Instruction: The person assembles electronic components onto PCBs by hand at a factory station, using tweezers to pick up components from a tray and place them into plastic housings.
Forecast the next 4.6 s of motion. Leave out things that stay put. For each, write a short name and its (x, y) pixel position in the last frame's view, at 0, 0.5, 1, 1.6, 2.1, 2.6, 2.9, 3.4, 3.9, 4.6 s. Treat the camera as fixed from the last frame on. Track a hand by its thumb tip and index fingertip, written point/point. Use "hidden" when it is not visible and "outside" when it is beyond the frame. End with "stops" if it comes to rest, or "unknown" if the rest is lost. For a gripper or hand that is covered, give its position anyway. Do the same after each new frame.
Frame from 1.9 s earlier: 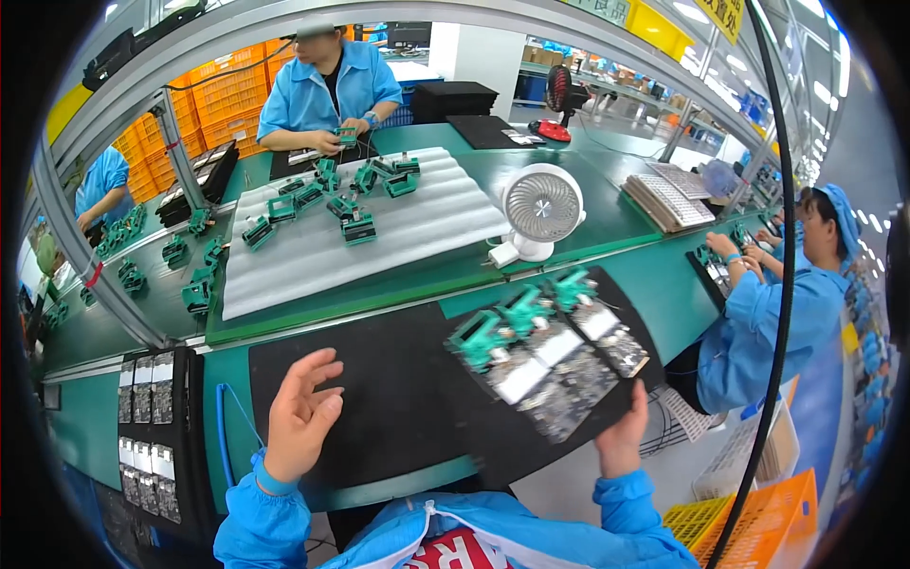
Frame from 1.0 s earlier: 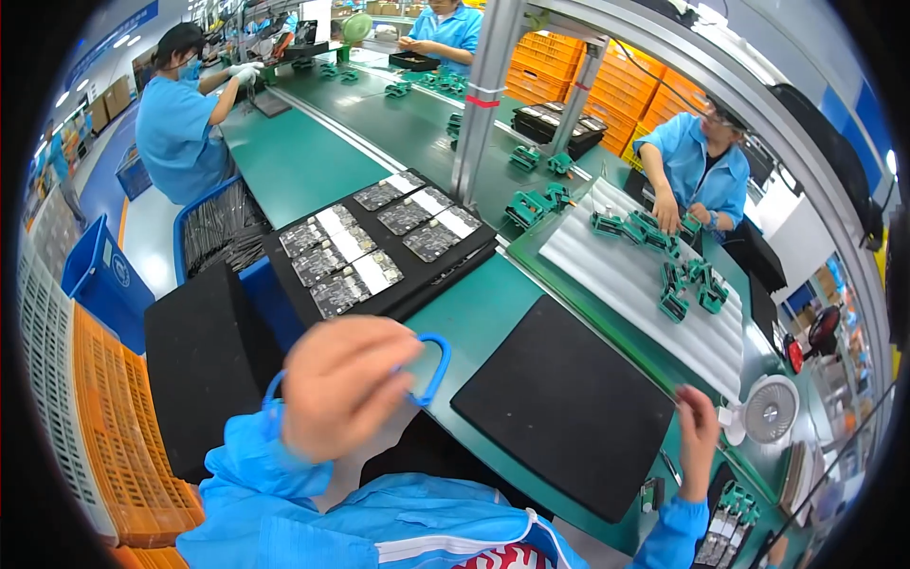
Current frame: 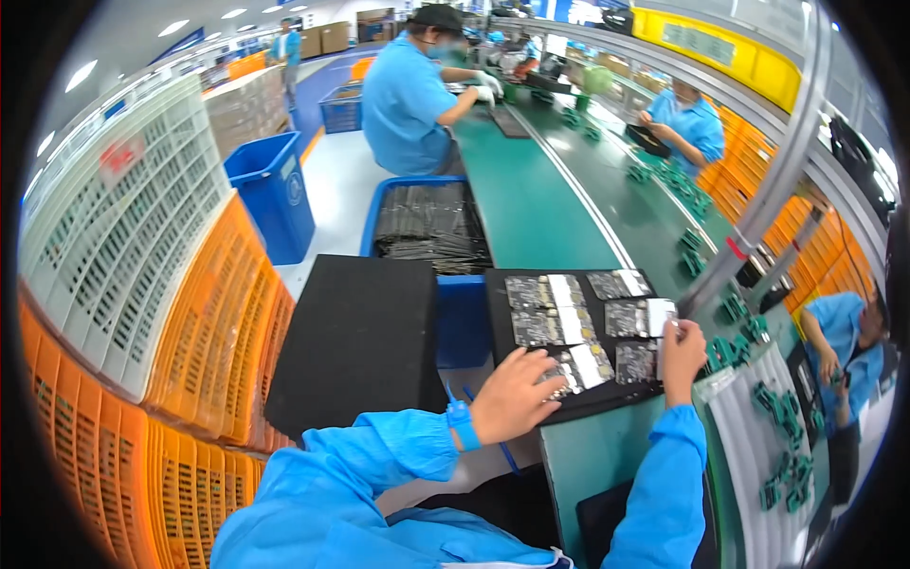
circuit board with white strip: (574, 370) (592, 396) (655, 504) (658, 514) stops
circuit board with white strip: (640, 317) (697, 433) (655, 554) (662, 549) stops
circuit board with white strip: (641, 361) (710, 491) outside outside stops
metal tweezers: hidden hidden hidden outside outside outside outside outside (681, 554) (677, 548)
left hand: (552, 405)/(562, 379) (574, 422)/(597, 387) (631, 531)/(659, 509) (612, 545)/(632, 538) outside outside outside outside outside/(650, 558) outside/(650, 558)
right hand: (669, 324)/(678, 327) (730, 422)/(732, 427) (680, 549)/(691, 541) outside outside outside outside outside (665, 555)/(673, 556) (659, 555)/(671, 549)

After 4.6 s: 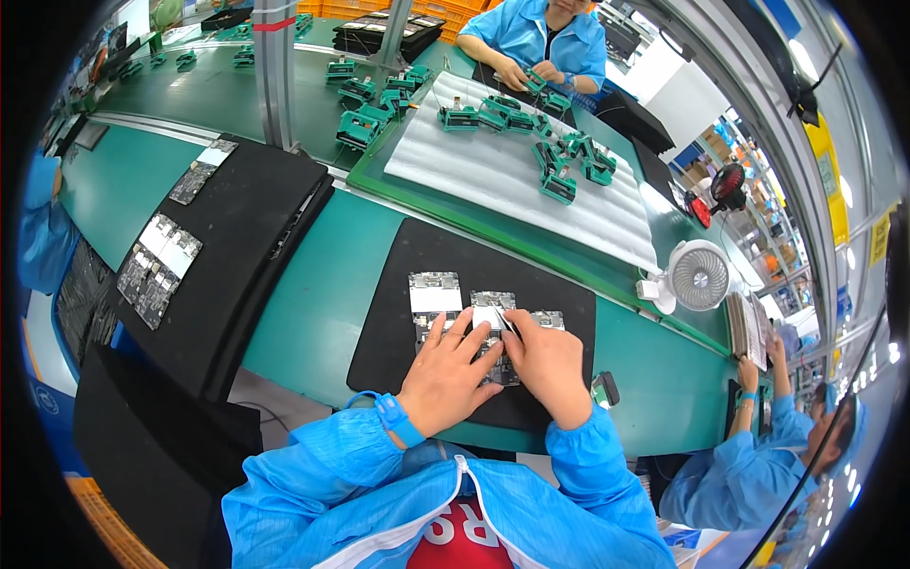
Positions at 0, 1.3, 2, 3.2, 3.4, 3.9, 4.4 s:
metal tweezers: (508, 324) (554, 288) hidden hidden hidden hidden hidden
green plastic housing with wires: hidden hidden hidden (537, 262) (544, 264) (515, 243) (562, 266)
green plastic housing with wires: hidden hidden hidden (443, 117) (509, 176) (505, 226) (509, 239)
green plastic housing with wires: hidden hidden hidden (424, 134) (495, 195) (447, 224) (440, 225)
left hand: (494, 388)/(501, 346) (453, 386)/(460, 354) (389, 134)/(373, 124) (422, 119)/(424, 118) (478, 166)/(487, 168) (435, 186)/(442, 184) (461, 196)/(467, 182)
right hand: (507, 334)/(511, 319) (549, 309)/(555, 286) (547, 270)/(545, 253) (556, 248)/(548, 238) (567, 255)/(576, 223) (503, 252)/(513, 202) (595, 302)/(600, 290)

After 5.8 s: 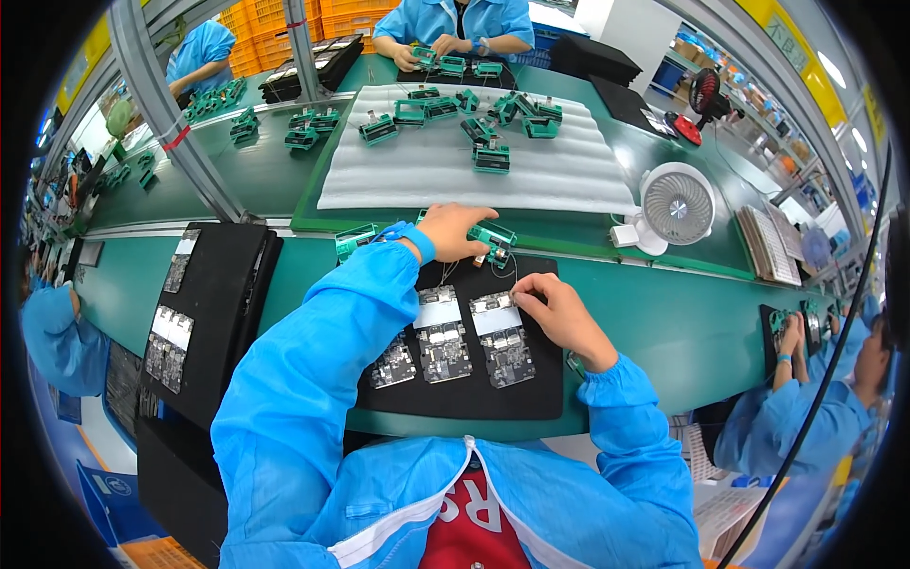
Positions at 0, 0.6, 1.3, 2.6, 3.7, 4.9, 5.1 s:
green plastic housing with wires: (492, 242) (487, 243) (493, 263) (499, 272) (503, 280) (499, 271) (500, 269)
left hand: (484, 251)/(493, 216) (473, 260)/(486, 214) (488, 291)/(484, 240) (490, 297)/(490, 252) (490, 303)/(497, 261) (484, 298)/(495, 246) (486, 295)/(498, 245)
right hand: (517, 297)/(515, 296) (534, 326)/(532, 318) (512, 393)/(512, 386) (512, 387)/(515, 382) (509, 384)/(513, 378) (503, 311)/(498, 305) (502, 310)/(498, 304)

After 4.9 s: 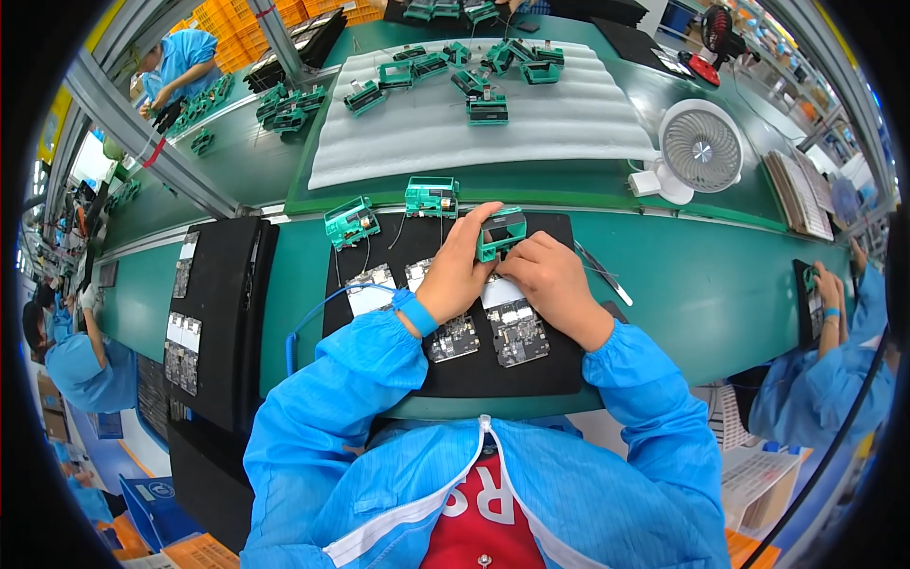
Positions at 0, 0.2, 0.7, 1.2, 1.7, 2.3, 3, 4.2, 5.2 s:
right hand: (512, 277)/(506, 271) (511, 275)/(506, 269) (508, 269)/(506, 262) (505, 270)/(506, 261) (511, 273)/(509, 266) (515, 268)/(532, 207) (513, 268)/(530, 208) (520, 269)/(517, 263) (522, 270)/(520, 267)

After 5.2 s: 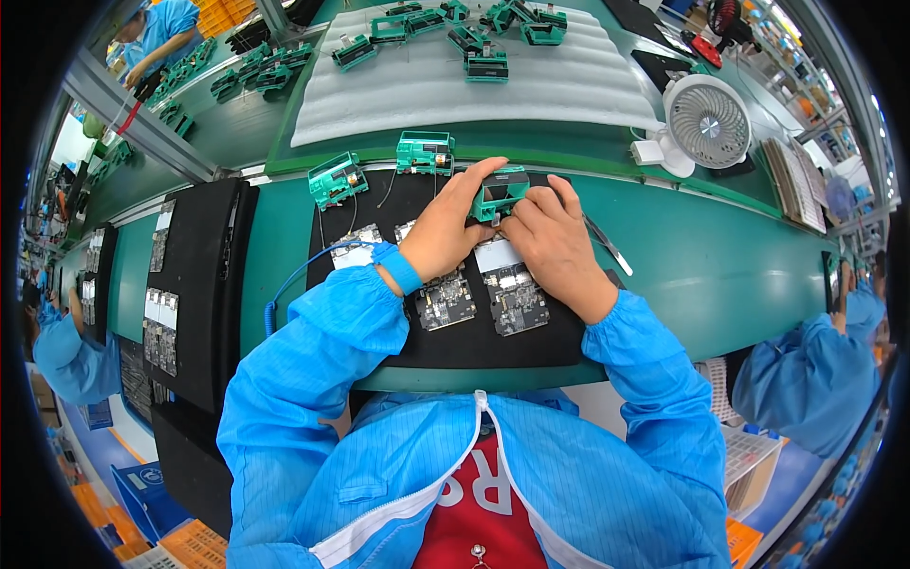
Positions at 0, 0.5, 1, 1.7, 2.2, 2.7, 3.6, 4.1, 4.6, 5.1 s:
left hand: (486, 232)/(504, 162) (486, 228)/(501, 162) (485, 229)/(504, 160) (479, 230)/(476, 144) (475, 229)/(437, 166) (474, 234)/(441, 179) (473, 237)/(445, 178) (479, 235)/(449, 179) (482, 234)/(449, 173) (485, 230)/(452, 171)

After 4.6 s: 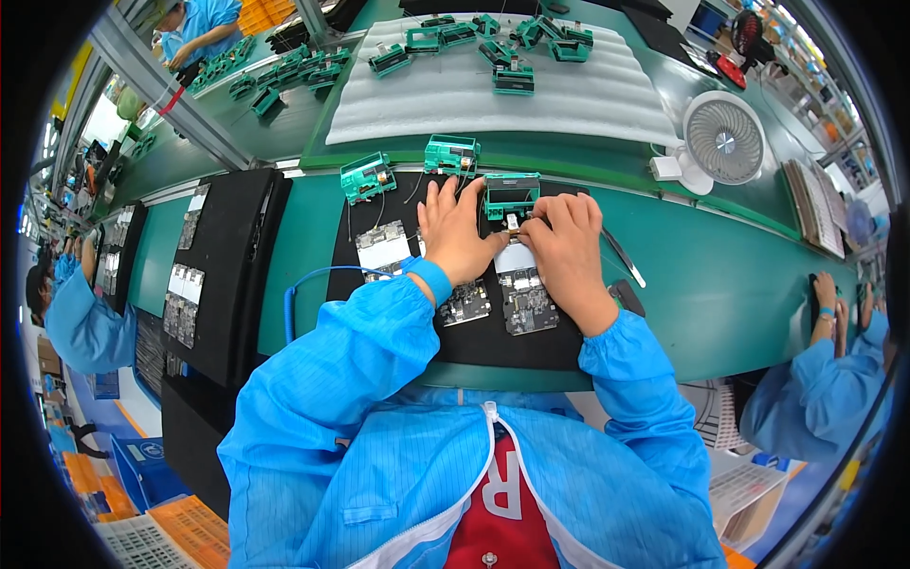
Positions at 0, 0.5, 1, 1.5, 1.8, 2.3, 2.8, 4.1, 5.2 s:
left hand: (503, 240)/(474, 180) (506, 236)/(478, 178) (507, 220)/(496, 160) (513, 228)/(506, 168) (512, 229)/(505, 167) (512, 230)/(506, 167) (513, 229)/(510, 168) (511, 227)/(513, 168) (508, 235)/(513, 168)
right hand: (527, 238)/(530, 229) (535, 234)/(531, 227) (534, 236)/(527, 227) (569, 249)/(572, 242) (585, 255)/(589, 251) (583, 255)/(582, 248) (548, 243)/(545, 237) (532, 241)/(527, 234) (533, 239)/(526, 233)

